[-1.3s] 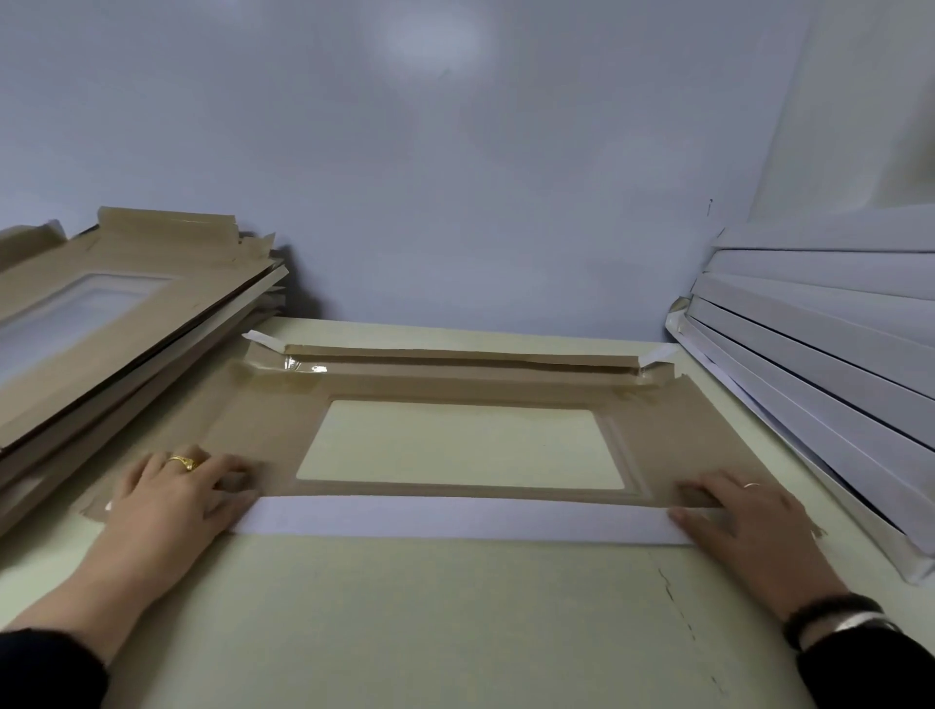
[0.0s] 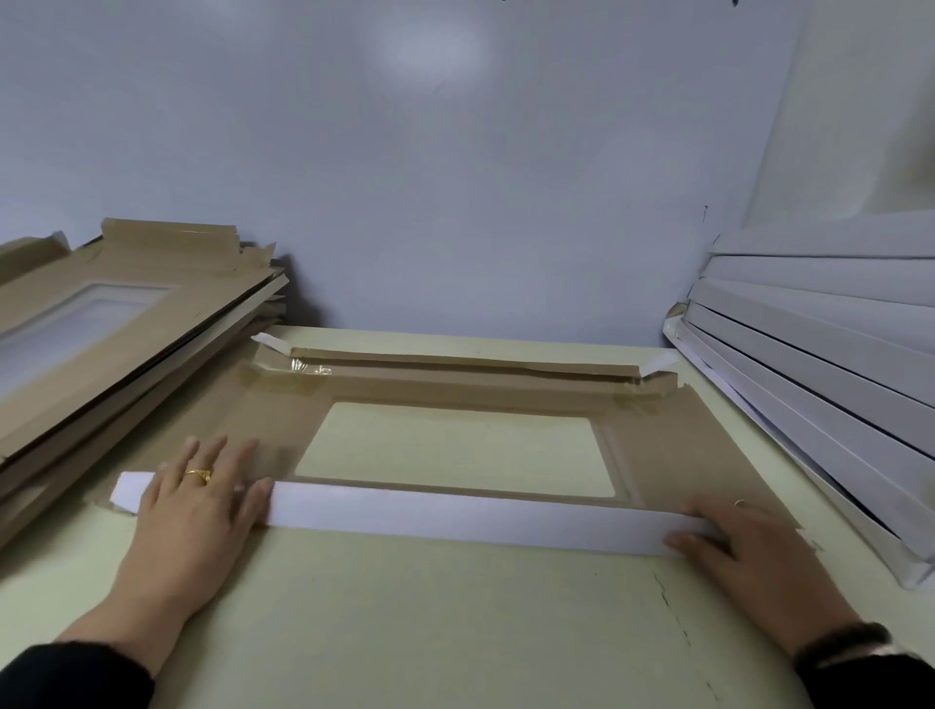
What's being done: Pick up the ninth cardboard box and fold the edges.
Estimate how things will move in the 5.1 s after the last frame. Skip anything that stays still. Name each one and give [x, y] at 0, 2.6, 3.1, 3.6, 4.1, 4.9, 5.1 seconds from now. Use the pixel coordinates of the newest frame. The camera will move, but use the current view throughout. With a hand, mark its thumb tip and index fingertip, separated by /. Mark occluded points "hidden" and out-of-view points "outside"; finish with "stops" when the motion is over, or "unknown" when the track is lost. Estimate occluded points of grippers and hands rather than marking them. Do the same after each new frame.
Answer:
white and brown windowed cardboard box: [456, 447] [458, 418] [455, 415] [457, 414] [456, 413] [456, 411] [463, 408]
left hand: [259, 483]/[250, 444] [401, 691]/[438, 580] [377, 527]/[400, 479] [461, 580]/[463, 512] [415, 530]/[392, 560] [463, 532]/[457, 469] [464, 527]/[463, 467]
right hand: [670, 542]/[680, 534] [543, 646]/[517, 569] [561, 527]/[550, 475] [485, 580]/[471, 514] [541, 537]/[555, 562] [469, 540]/[473, 475] [501, 522]/[499, 466]

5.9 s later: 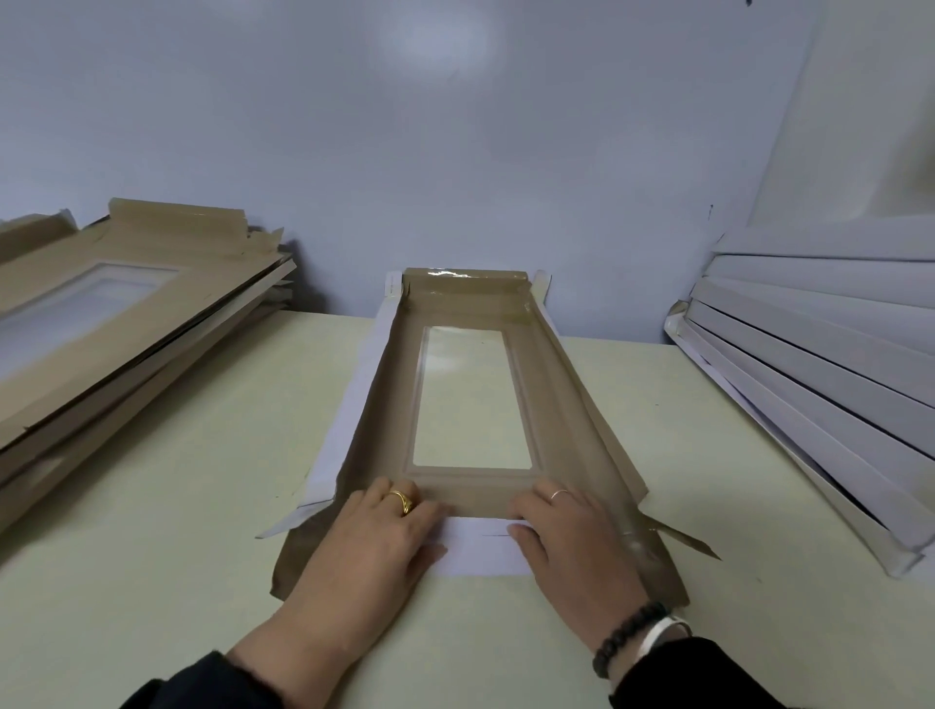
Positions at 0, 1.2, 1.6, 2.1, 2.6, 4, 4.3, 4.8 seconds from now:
left hand: [444, 579]/[444, 549] [305, 536]/[331, 530] [339, 501]/[385, 483] [316, 514]/[375, 461] [331, 509]/[341, 514] [347, 495]/[354, 486] [344, 488]/[340, 446] [379, 515]/[387, 496]
right hand: [506, 520]/[503, 519] [509, 658]/[538, 642] [696, 472]/[673, 474] [662, 553]/[617, 540] [629, 518]/[633, 525] [588, 499]/[591, 490] [587, 497]/[620, 479] [576, 539]/[583, 523]

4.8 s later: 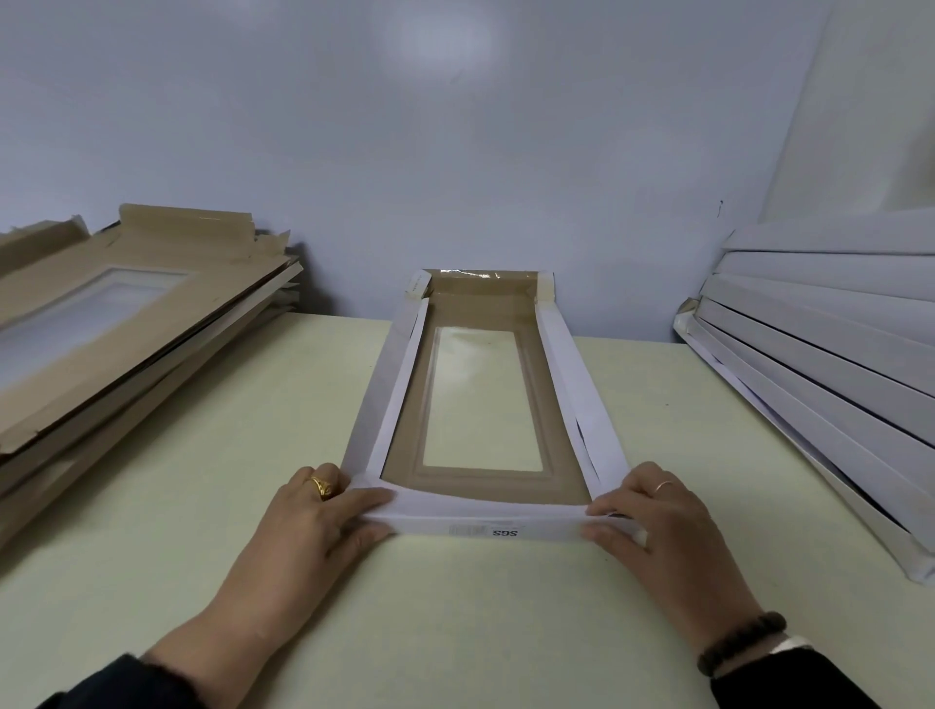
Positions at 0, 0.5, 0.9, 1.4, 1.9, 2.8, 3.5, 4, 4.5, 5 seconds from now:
white and brown windowed cardboard box: [481, 398] [472, 408] [475, 408] [479, 408] [488, 405] [485, 404] [483, 421] [505, 441] [465, 417] [473, 404]
left hand: [385, 518]/[393, 498] [484, 548]/[442, 558] [481, 577]/[455, 582] [510, 524]/[493, 523] [411, 537]/[384, 513] [393, 529]/[363, 539] [380, 513]/[406, 512] [339, 533]/[395, 509] [434, 594]/[478, 500] [380, 477]/[400, 490]
right hand: [585, 542]/[591, 526] [555, 551]/[563, 563] [551, 581]/[590, 559] [561, 540]/[599, 552] [585, 514]/[616, 548] [576, 520]/[616, 552] [546, 572]/[549, 562] [573, 514]/[588, 525] [571, 585]/[582, 574] [619, 682]/[581, 564]

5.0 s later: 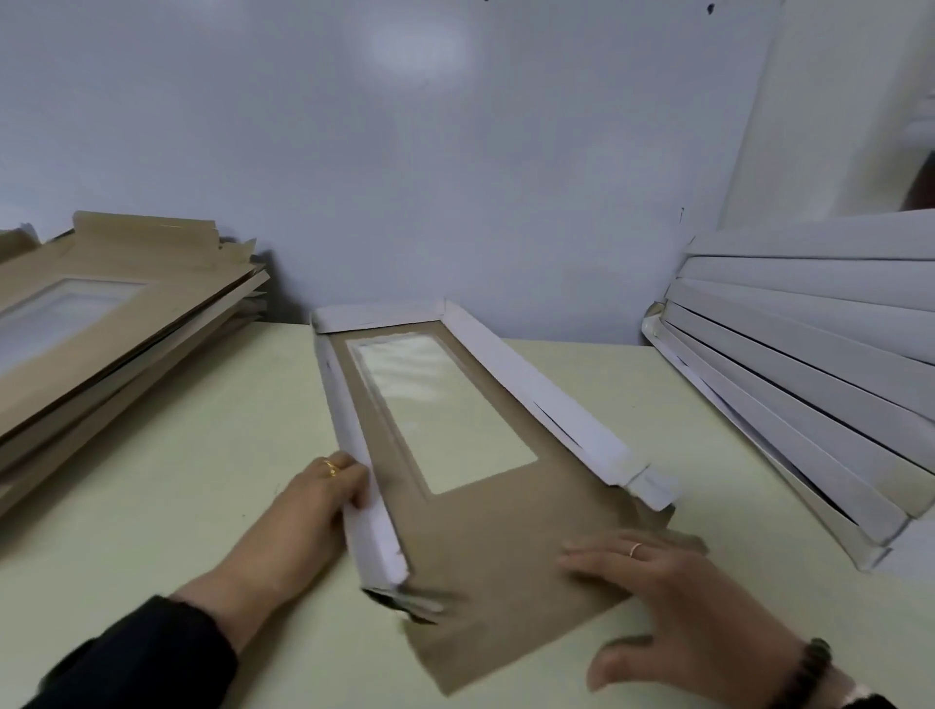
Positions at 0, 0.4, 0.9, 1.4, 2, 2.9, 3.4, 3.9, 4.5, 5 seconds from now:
white and brown windowed cardboard box: [438, 412] [433, 403] [417, 399] [418, 400] [417, 399] [425, 398] [428, 403] stops
left hand: [345, 490]/[366, 502] [470, 563]/[468, 534] [386, 640]/[423, 518] [365, 518]/[381, 523] [429, 580]/[441, 512] [420, 496]/[399, 447] [430, 519]/[408, 507] [303, 470]/[322, 476] [269, 538]/[294, 545] [320, 518]/[364, 516]
right hand: [581, 688]/[547, 569] [560, 604]/[529, 591] [539, 589]/[493, 533] [517, 522]/[518, 474] [460, 541]/[453, 486] [479, 521]/[470, 479] [488, 539]/[512, 511] [474, 571]/[499, 544] [512, 577]/[525, 597] [662, 500]/[610, 460]

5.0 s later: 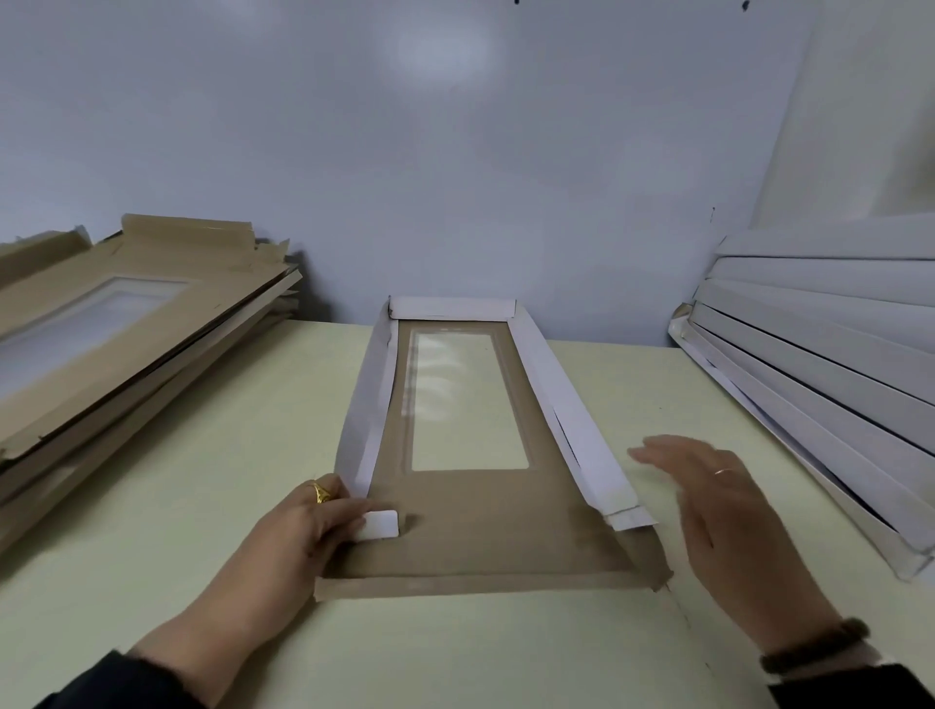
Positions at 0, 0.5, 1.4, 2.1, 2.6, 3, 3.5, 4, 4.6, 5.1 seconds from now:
white and brown windowed cardboard box: [462, 402] [473, 402] [474, 405] [473, 402] [473, 406] [464, 413] [469, 415] [470, 412] [484, 407] [489, 400]
left hand: [356, 507]/[396, 506] [312, 525]/[398, 501] [306, 565]/[344, 482] [366, 481]/[328, 519] [377, 497]/[407, 483] [522, 532]/[533, 517] [512, 532]/[503, 539] [518, 539]/[490, 542] [451, 538]/[421, 530] [505, 516]/[538, 479]
right hand: [693, 500]/[639, 458] [656, 521]/[648, 521] [653, 627]/[602, 522] [599, 493]/[607, 472] [571, 549]/[602, 554] [507, 552]/[493, 510] [535, 589]/[586, 562] [559, 539]/[581, 561] [621, 555]/[631, 538] [460, 610]/[489, 553]

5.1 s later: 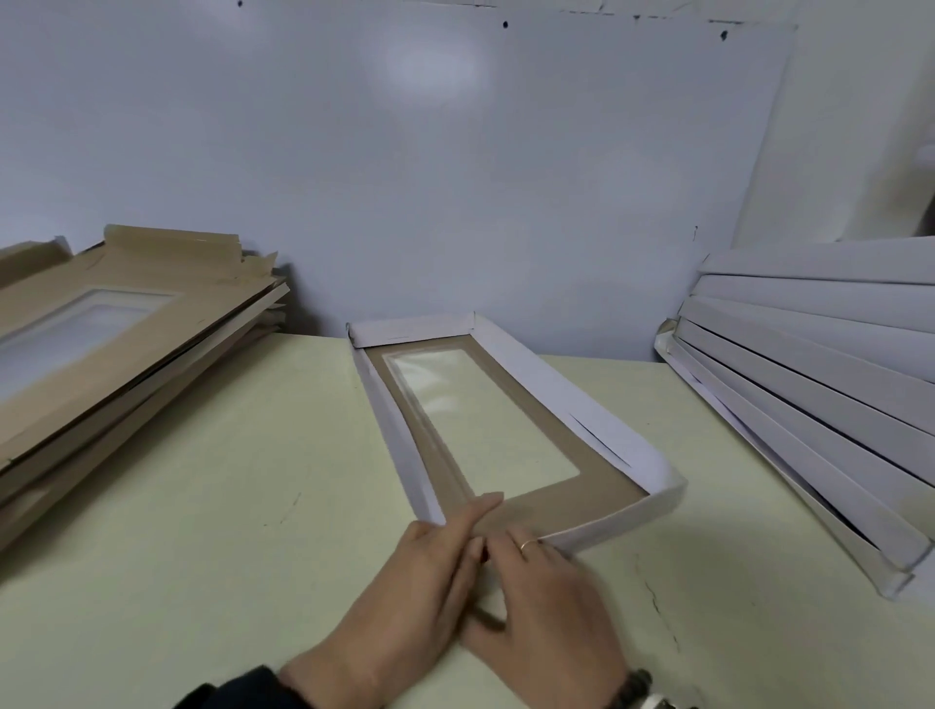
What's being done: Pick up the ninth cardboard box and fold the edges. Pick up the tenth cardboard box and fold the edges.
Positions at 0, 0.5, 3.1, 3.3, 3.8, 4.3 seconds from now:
white and brown windowed cardboard box: [478, 418] [557, 354] [821, 229] stops
flat brown windowed cardboard box blank: [73, 338] [73, 338] [469, 452] [466, 444] [451, 437] [450, 452]
left hand: [493, 539]/[528, 501] [460, 539]/[479, 519] [241, 560]/[291, 534] [239, 566]/[293, 532] [241, 591]/[278, 469] [237, 531]/[237, 524]
right hand: [448, 636]/[477, 575] [581, 439]/[603, 447] [619, 577]/[560, 486] [556, 622]/[506, 598] [580, 603]/[552, 534] [674, 587]/[714, 567]

